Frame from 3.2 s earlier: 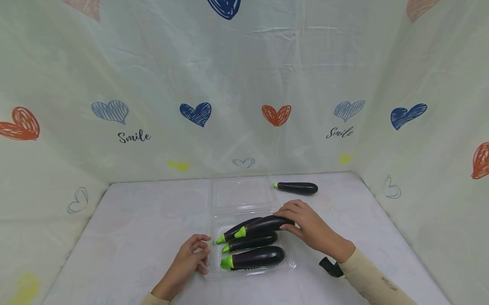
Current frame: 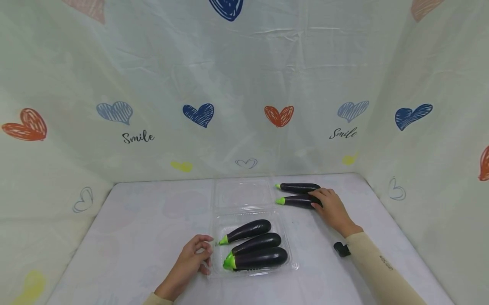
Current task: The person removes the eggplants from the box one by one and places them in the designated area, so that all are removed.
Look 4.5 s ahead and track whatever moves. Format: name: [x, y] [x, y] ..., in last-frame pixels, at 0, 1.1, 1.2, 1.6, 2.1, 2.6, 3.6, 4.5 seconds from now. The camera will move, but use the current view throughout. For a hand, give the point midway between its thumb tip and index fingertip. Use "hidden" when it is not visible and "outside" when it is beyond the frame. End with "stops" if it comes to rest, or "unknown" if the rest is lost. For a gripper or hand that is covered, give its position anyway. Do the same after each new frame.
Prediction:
dark purple eggplant: [258, 258] [258, 258] [258, 258] [258, 258] [258, 259] [259, 259] [259, 252] [285, 223]
right hand: [310, 200] [277, 236] [273, 242] [265, 257] [263, 262] [263, 262] [268, 255] [294, 226]

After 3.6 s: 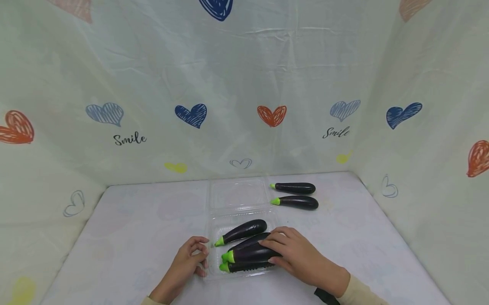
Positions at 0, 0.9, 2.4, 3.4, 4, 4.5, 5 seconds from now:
dark purple eggplant: [254, 252] [279, 223] [309, 213] [297, 212] stops
right hand: [263, 255] [288, 226] [319, 216] [307, 214] [306, 212] [296, 218] [273, 241]

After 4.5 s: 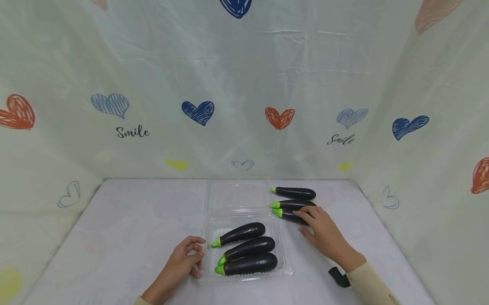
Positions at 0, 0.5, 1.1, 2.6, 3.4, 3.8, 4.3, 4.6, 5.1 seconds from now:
dark purple eggplant: [248, 264] [248, 264] [248, 265] [246, 266] [247, 257] [257, 242] [280, 228] [293, 222] [304, 220]
right hand: [296, 224] [273, 245] [256, 263] [255, 269] [257, 259] [270, 245] [292, 233] [304, 228] [316, 225]

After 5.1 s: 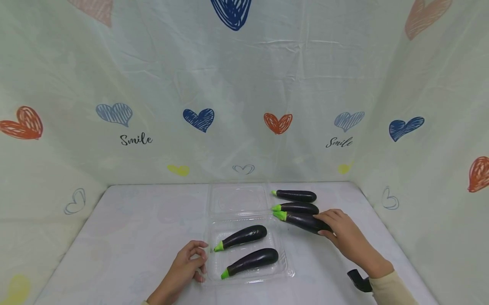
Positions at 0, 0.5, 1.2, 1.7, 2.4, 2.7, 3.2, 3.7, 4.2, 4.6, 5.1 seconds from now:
dark purple eggplant: [305, 222] [310, 227] [303, 234] [300, 230] [299, 225] stops
right hand: [317, 227] [321, 232] [313, 237] [311, 234] [309, 229] [308, 230] [293, 233] [267, 250] [256, 262] [254, 266] [254, 266]

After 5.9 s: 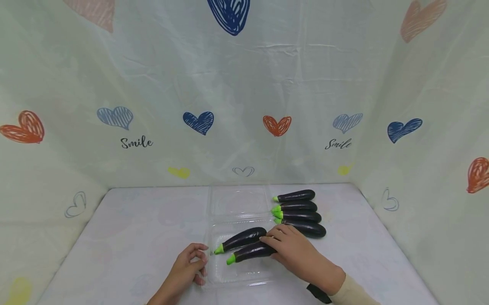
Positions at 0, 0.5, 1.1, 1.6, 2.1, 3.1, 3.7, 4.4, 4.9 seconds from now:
dark purple eggplant: [256, 250] [281, 234] [307, 229] [314, 233] [311, 237] [304, 241] stops
right hand: [265, 252] [290, 237] [315, 234] [322, 238] [317, 242] [311, 246] [310, 245] [310, 243] [306, 240]

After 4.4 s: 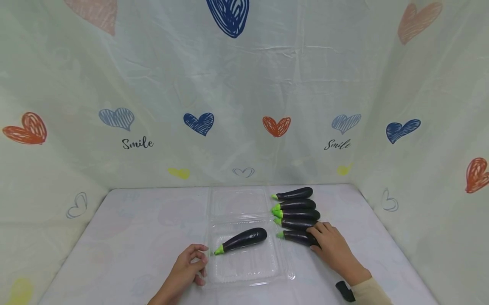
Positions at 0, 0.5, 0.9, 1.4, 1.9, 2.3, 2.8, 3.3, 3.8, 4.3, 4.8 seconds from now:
dark purple eggplant: [244, 239] [244, 239] [244, 239] [244, 239] [243, 240] [242, 241] [240, 247] [242, 243] [261, 229] [301, 224] [319, 239]
right hand: [310, 243] [306, 241] [288, 238] [265, 240] [251, 245] [249, 246] [251, 251] [253, 247] [273, 233] [310, 231] [328, 248]

